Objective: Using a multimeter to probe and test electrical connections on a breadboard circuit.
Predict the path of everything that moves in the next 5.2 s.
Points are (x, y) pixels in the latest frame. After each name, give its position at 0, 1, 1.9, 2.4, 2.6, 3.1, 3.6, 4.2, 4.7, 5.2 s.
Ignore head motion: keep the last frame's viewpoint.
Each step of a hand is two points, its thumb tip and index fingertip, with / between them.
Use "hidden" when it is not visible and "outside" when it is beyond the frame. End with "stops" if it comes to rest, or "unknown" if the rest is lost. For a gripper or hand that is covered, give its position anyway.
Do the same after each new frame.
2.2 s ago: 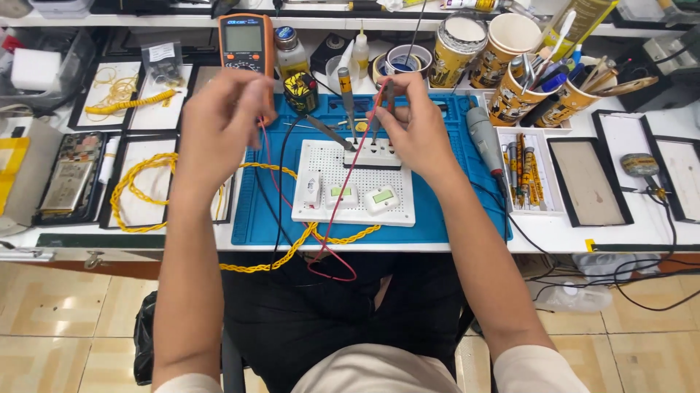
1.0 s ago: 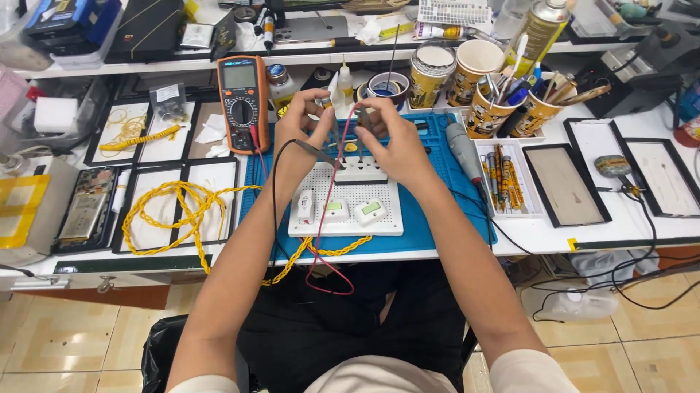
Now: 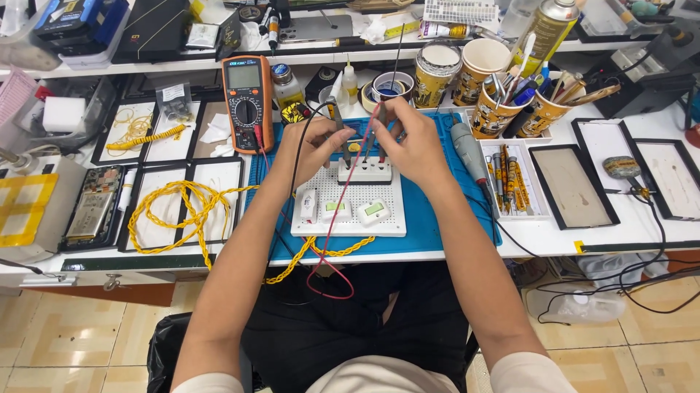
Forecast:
grey multimeter probe with black lead: (338, 126) (319, 155) (317, 158) (318, 156) (321, 153) (319, 153) (320, 153) (323, 154) (321, 152) (331, 136)
grey multimeter probe with red lead: (383, 126) (398, 140) (396, 139) (398, 136) (398, 137) (397, 136) (398, 137) (397, 137) (402, 136) (400, 129)
yellow and grey precision screwdriver: (336, 116) (341, 126) (336, 141) (339, 133) (335, 118) (335, 122) (335, 121) (339, 127) (345, 116) (345, 116)
yellow and grey precision screwdriver: (370, 131) (375, 127) (363, 135) (355, 133) (358, 129) (356, 125) (357, 126) (361, 126) (373, 124) (375, 122)
left hand: (350, 134)/(349, 133) (343, 130)/(334, 108) (345, 125)/(352, 99) (337, 120)/(353, 105) (334, 120)/(345, 91) (339, 123)/(346, 93) (336, 122)/(345, 92) (339, 125)/(352, 99) (333, 157)/(335, 137) (350, 150)/(347, 137)
right hand: (372, 125)/(372, 116) (364, 134)/(368, 106) (362, 128)/(365, 113) (357, 131)/(352, 103) (362, 130)/(360, 108) (360, 131)/(353, 105) (360, 134)/(356, 102) (362, 134)/(359, 101) (373, 131)/(374, 96) (375, 142)/(376, 120)

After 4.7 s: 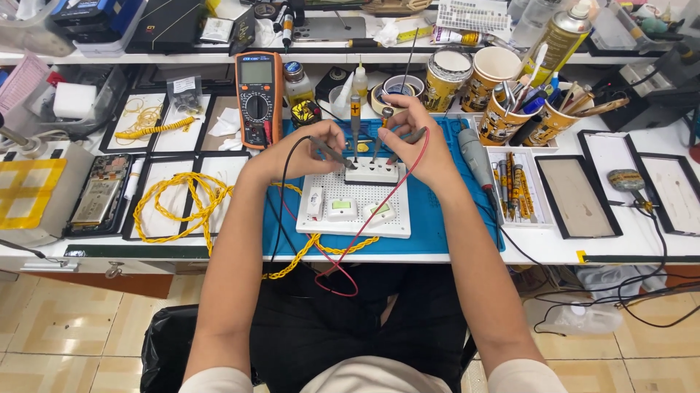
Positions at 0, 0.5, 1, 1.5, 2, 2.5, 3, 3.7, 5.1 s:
grey multimeter probe with black lead: (330, 151) (341, 135) (324, 134) (324, 119) (349, 133) (358, 133) (345, 141) (363, 133) (366, 146)
grey multimeter probe with red lead: (411, 139) (409, 132) (412, 135) (412, 133) (409, 133) (411, 128) (412, 128) (409, 127) (383, 137)
yellow and grey precision screwdriver: (355, 116) (355, 116) (355, 116) (355, 116) (355, 116) (355, 116) (355, 116) (355, 116) (365, 130)
yellow and grey precision screwdriver: (383, 126) (384, 124) (386, 123) (383, 126) (382, 126) (383, 125) (385, 124) (384, 124) (375, 140)
left hand: (341, 156)/(345, 137) (359, 151)/(357, 137) (350, 146)/(347, 141) (343, 127)/(340, 120) (367, 151)/(363, 148) (367, 148)/(358, 151) (343, 120)/(360, 138) (362, 152)/(363, 137) (357, 135)/(360, 89)
right hand: (382, 133)/(385, 98) (384, 144)/(386, 122) (384, 140)/(385, 121) (384, 126)/(384, 119) (386, 125)/(385, 118) (388, 120)/(386, 115) (386, 134)/(387, 120) (391, 141)/(387, 128) (370, 146)/(372, 130)

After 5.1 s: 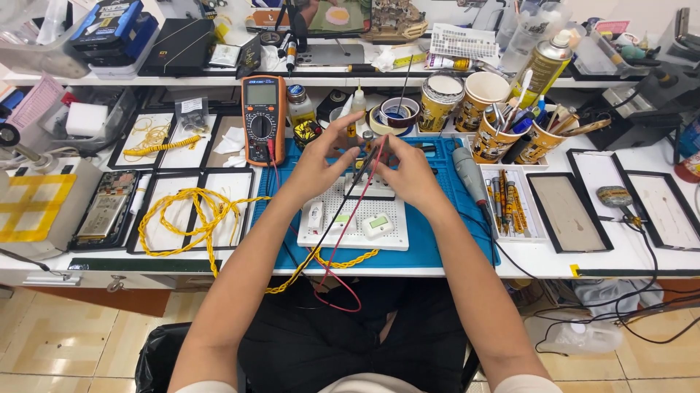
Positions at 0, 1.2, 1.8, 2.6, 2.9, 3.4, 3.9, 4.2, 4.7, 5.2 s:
grey multimeter probe with black lead: (364, 164) (340, 162) (345, 160) (339, 165) (344, 160) (343, 161) (338, 160) (340, 163) stops
grey multimeter probe with red lead: (381, 155) (383, 152) (371, 153) (381, 150) (374, 152) (365, 152) (363, 153) (364, 154) (367, 152) (373, 151)
yellow and grey precision screwdriver: (363, 147) (356, 140) (353, 138) (356, 136) (363, 136) (354, 130) (354, 128) (358, 132) (359, 140) (362, 139)
yellow and grey precision screwdriver: (373, 158) (368, 149) (368, 152) (375, 151) (369, 150) (361, 152) (360, 152) (359, 154) (363, 150) (367, 148)
right hand: (368, 164)/(370, 148) (364, 161)/(369, 155) (370, 160)/(364, 122) (376, 153)/(374, 130) (366, 161)/(365, 126) (363, 162)/(364, 128) (365, 162)/(364, 125) (365, 161)/(364, 125) (367, 162)/(372, 111) (366, 164)/(376, 108)

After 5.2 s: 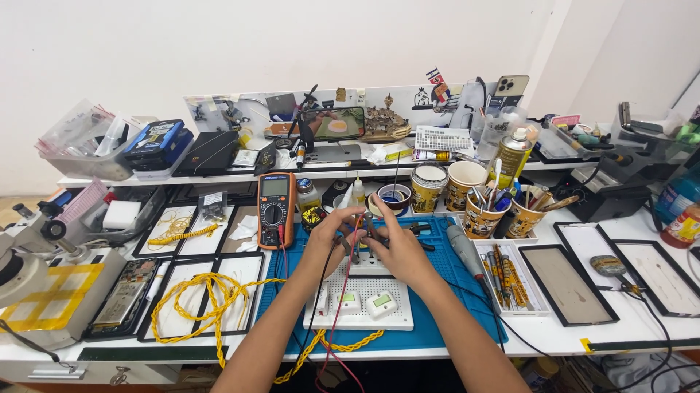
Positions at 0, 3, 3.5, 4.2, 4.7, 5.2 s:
grey multimeter probe with black lead: (347, 246) (338, 246) (340, 249) (343, 248) (346, 248) (363, 248)
left hand: (364, 231)/(363, 207) (357, 223)/(361, 214) (357, 224)/(362, 214) (356, 225)/(365, 213) (356, 228)/(368, 213) (358, 236)/(378, 216)

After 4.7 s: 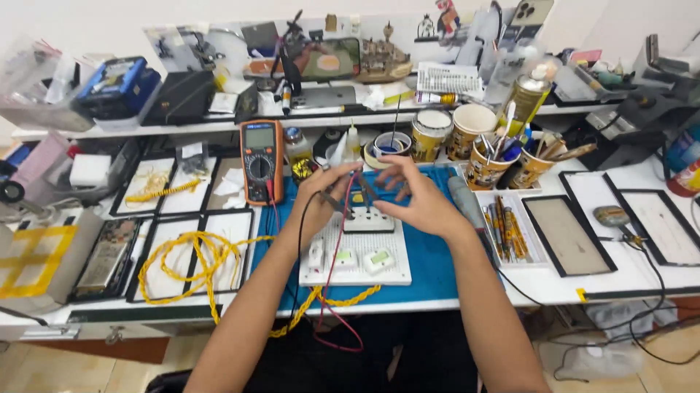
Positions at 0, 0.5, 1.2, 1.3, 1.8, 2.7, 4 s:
grey multimeter probe with black lead: (334, 203) (351, 203) (342, 209) (336, 201) (337, 202) (337, 200) (331, 204)
left hand: (345, 181)/(357, 164) (346, 190)/(368, 167) (359, 190)/(353, 150) (357, 190)/(354, 155) (355, 187)/(356, 157) (349, 188)/(346, 157) (349, 184)/(353, 158)
right hand: (375, 205)/(381, 162) (370, 197)/(373, 159) (366, 202)/(365, 162) (365, 202)/(365, 162) (364, 204)/(360, 164) stops

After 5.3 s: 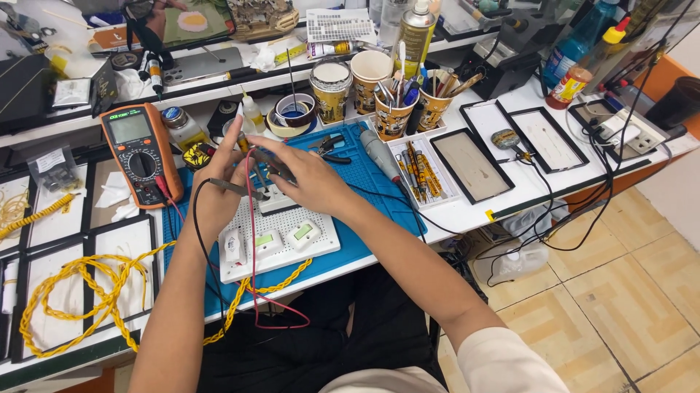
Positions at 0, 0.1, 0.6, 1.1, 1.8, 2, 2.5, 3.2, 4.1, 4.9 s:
thin wooden stick: hidden hidden hidden hidden hidden (446, 14) (309, 144) (313, 135) (279, 143) (313, 111)
left hand: (250, 158)/(239, 116) (255, 163)/(246, 120) (249, 159)/(235, 125) (244, 158)/(234, 122) (249, 167)/(230, 119) (247, 168)/(227, 121) (249, 168)/(229, 126) stops
right hand: (272, 178)/(253, 138) (274, 175)/(259, 133) (272, 176)/(258, 132) (264, 175)/(251, 131) (433, 72)/(432, 76) (434, 41)/(431, 49) (324, 104)/(312, 111) (325, 100)/(315, 106) (279, 152)/(269, 133) (314, 111)/(301, 127)

